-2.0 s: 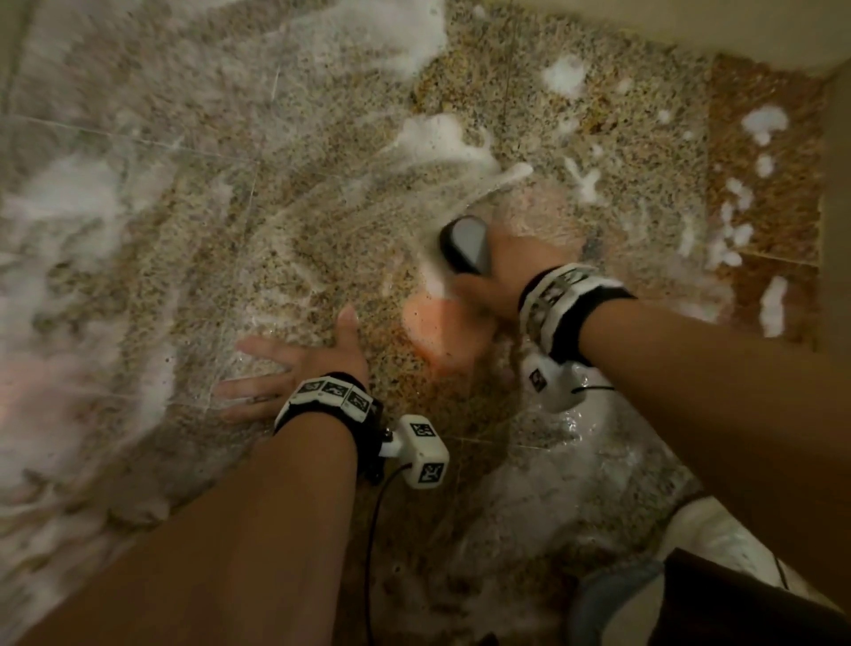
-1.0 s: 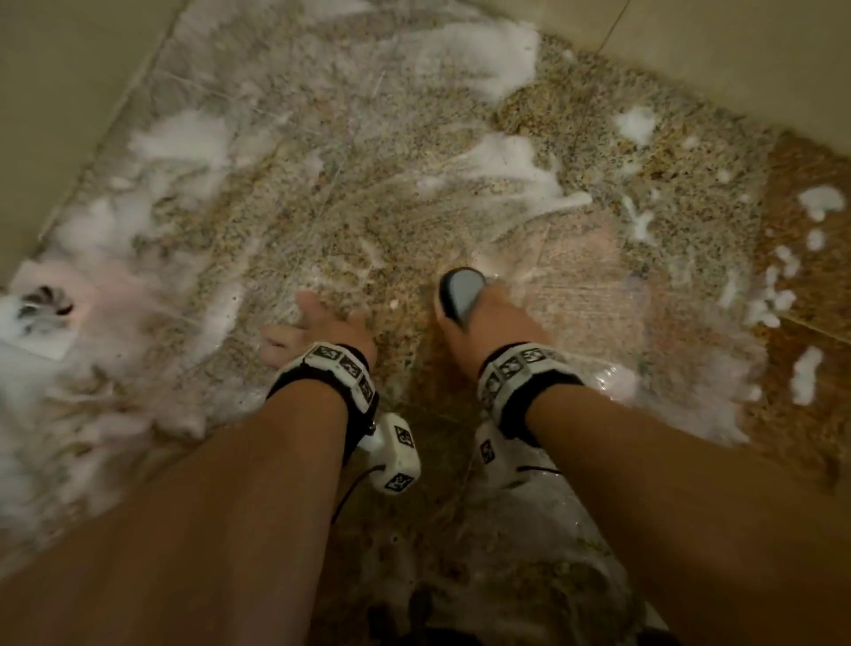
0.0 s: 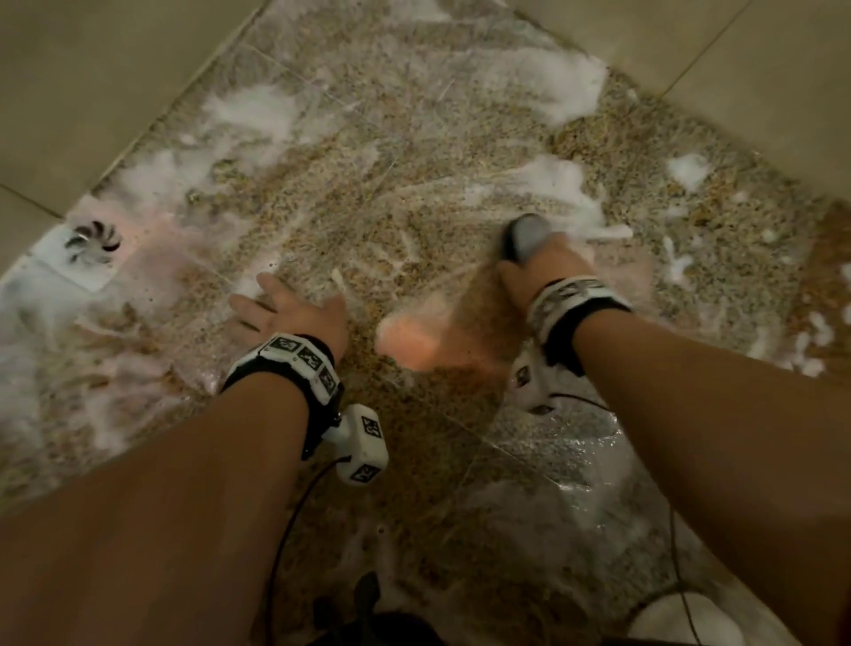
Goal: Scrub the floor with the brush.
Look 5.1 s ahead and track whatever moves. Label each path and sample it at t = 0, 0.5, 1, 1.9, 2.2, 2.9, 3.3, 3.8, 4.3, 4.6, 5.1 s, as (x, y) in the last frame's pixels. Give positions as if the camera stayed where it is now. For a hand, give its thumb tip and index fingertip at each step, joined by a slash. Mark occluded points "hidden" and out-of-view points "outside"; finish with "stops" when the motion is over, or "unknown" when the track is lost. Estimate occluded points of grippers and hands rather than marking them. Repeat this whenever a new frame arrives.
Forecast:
black and grey scrub brush: (528, 241) (672, 259) (514, 268) (532, 223) (471, 249) (395, 236) (347, 272) (465, 243) (535, 361) (523, 353) (397, 334)
left hand: (337, 291)/(259, 277) (340, 300)/(263, 286) (348, 279)/(266, 288) (315, 290)/(260, 282) (288, 325)/(231, 312) (234, 372)/(203, 341) (217, 406)/(174, 375) (263, 384)/(207, 367) (281, 326)/(211, 339) (281, 332)/(201, 342) (263, 331)/(192, 343)
right hand: (494, 265)/(531, 239) (635, 271)/(677, 277) (500, 284)/(517, 261) (507, 242)/(535, 235) (452, 272)/(466, 245) (377, 266)/(415, 233) (342, 305)/(369, 250) (448, 274)/(483, 244) (498, 378)/(528, 386) (492, 373)/(528, 373) (362, 350)/(406, 351)

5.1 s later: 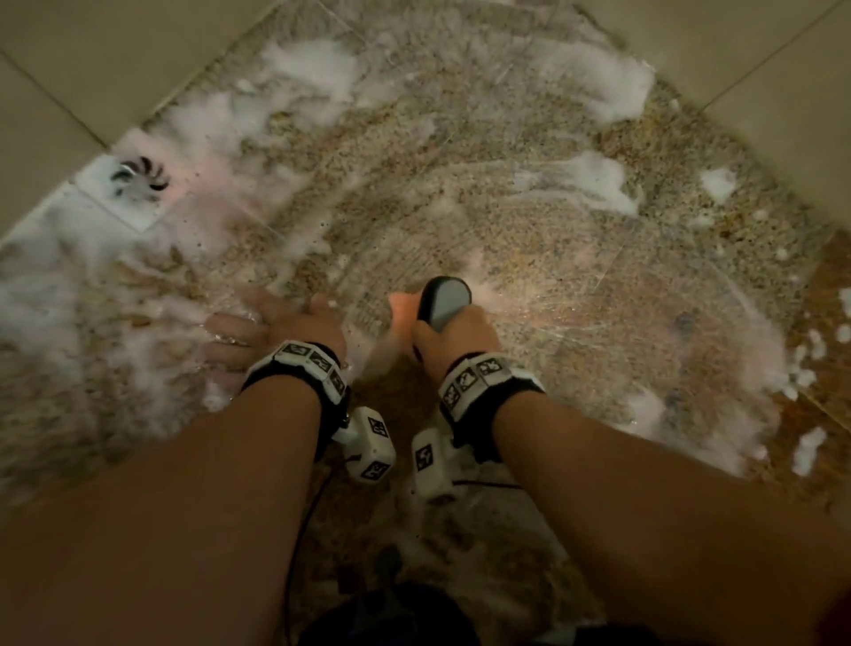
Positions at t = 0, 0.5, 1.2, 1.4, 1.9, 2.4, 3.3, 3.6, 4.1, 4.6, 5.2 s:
black and grey scrub brush: (444, 306) (425, 372) (431, 262) (547, 254) (538, 272) (614, 284) (444, 293) (677, 383) (688, 388) (642, 347) (615, 304)
left hand: (313, 289)/(239, 293) (282, 320)/(199, 320) (268, 234)/(189, 303) (266, 240)/(199, 311) (271, 230)/(172, 299) (271, 233)/(174, 304) (272, 244)/(223, 322) (354, 291)/(294, 350) (381, 289)/(331, 362) (384, 286)/(336, 359) (373, 285)/(301, 339)
right hand: (412, 318)/(448, 324) (432, 387)/(415, 335) (418, 282)/(449, 274) (519, 270)/(566, 268) (510, 283)/(562, 286) (578, 288)/(611, 312) (425, 311)/(463, 303) (639, 380)/(671, 403) (660, 387)/(700, 402) (616, 356)/(647, 361) (590, 315)/(626, 312)

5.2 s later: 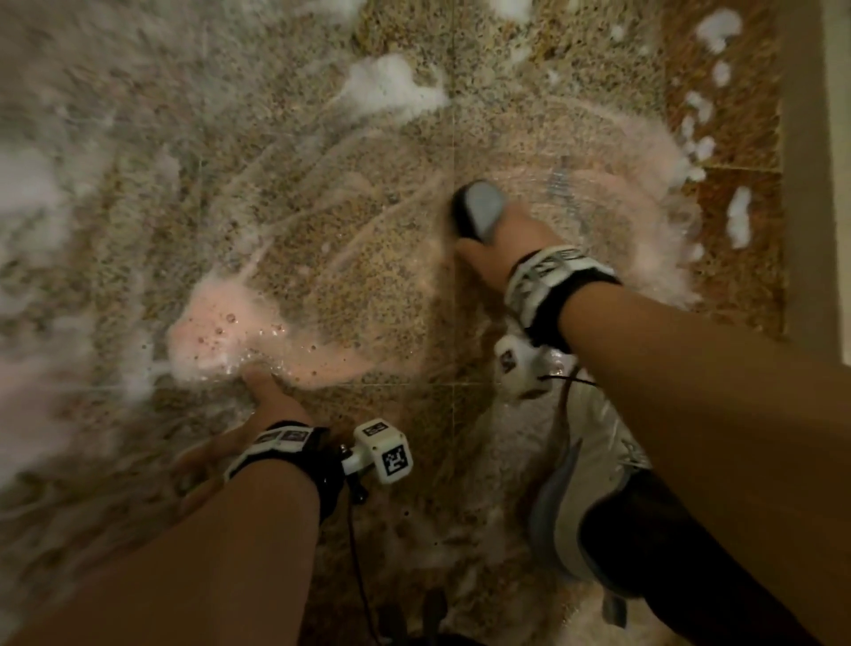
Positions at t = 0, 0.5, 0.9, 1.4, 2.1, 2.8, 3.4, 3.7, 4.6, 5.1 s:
black and grey scrub brush: (480, 213) (376, 193) (629, 147) (433, 300) (284, 378) (348, 422) (210, 395) (253, 347) (234, 387) (184, 277)
left hand: (241, 362)/(233, 436) (227, 354)/(193, 454) (238, 361)/(185, 466) (234, 365)/(260, 444) (190, 391)/(179, 468) (103, 474)/(134, 505) (150, 479)/(115, 550) (174, 466)/(105, 546) (164, 473)/(105, 539) (164, 481)/(107, 542)
right hand: (461, 244)/(497, 209) (362, 231)/(388, 203) (591, 166)/(637, 168) (430, 331)/(463, 293) (309, 394)/(301, 354) (368, 416)/(334, 401) (226, 383)/(168, 375) (246, 325)/(193, 335) (260, 392)/(210, 362) (173, 318)/(212, 271)

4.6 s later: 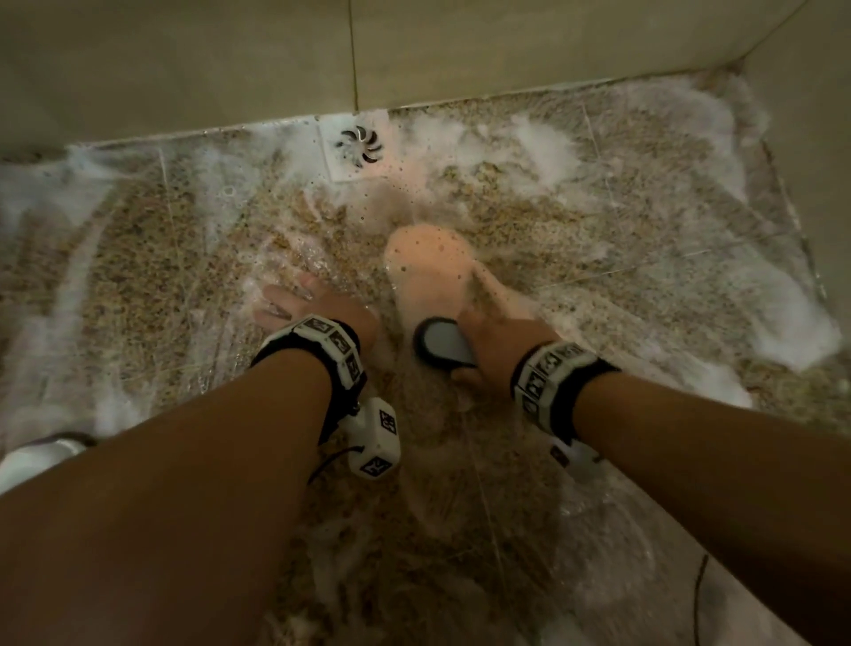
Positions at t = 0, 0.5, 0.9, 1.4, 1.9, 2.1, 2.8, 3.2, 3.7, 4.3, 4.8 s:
black and grey scrub brush: (447, 345) (518, 281) (475, 245) (437, 236) (449, 253) (428, 358) (554, 299) (423, 228) (452, 250) (769, 274) (845, 459)
left hand: (360, 307)/(298, 275) (355, 308)/(294, 275) (351, 330)/(301, 272) (340, 343)/(303, 273) (334, 333)/(301, 272) (348, 327)/(301, 276) (368, 317)/(296, 280) (368, 309)/(302, 276) (372, 310)/(318, 290) (675, 227)/(587, 189) (771, 403)/(708, 343)
right hand: (453, 371)/(459, 319) (487, 283)/(522, 295) (441, 253)/(474, 278) (409, 228)/(404, 269) (420, 259)/(440, 289) (421, 392)/(431, 341) (520, 306)/(556, 318) (404, 245)/(442, 240) (440, 267)/(476, 245) (749, 293)/(796, 273) (824, 465)/outside

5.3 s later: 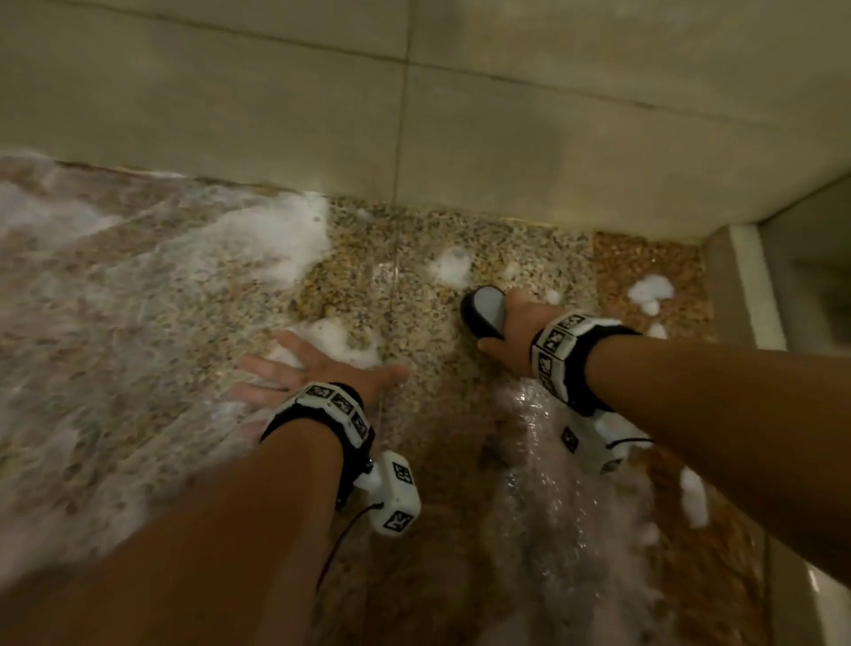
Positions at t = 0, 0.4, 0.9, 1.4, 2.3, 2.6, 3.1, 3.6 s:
black and grey scrub brush: (487, 313) (484, 311) (633, 354) (690, 459) (639, 497) (748, 595) outside outside
left hand: (407, 363)/(276, 332) (416, 360)/(283, 329) (423, 349)/(274, 320) (426, 367)/(311, 334) (560, 457)/(479, 417) (580, 453)/(476, 414) (561, 450)/(481, 429) (539, 430)/(471, 417)
right hand: (482, 340)/(511, 307) (477, 337)/(510, 309) (598, 352)/(648, 369) (658, 455)/(719, 484) (617, 511)/(660, 517) (720, 588)/(775, 640) outside outside

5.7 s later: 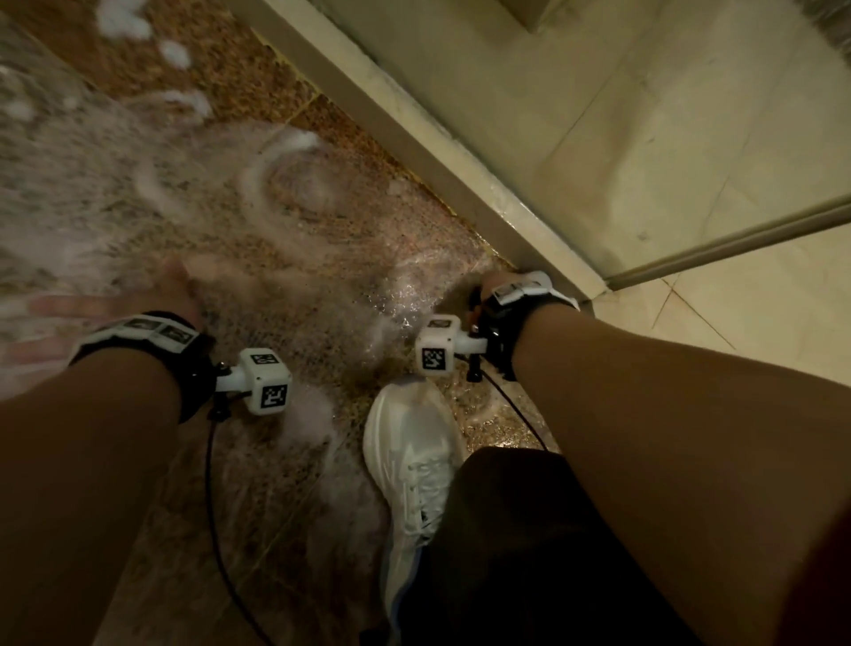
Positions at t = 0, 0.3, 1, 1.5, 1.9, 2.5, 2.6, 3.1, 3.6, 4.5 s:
black and grey scrub brush: hidden hidden (432, 208) (235, 120) (317, 113) (407, 180) (417, 187) (290, 76) (383, 157) (208, 183)

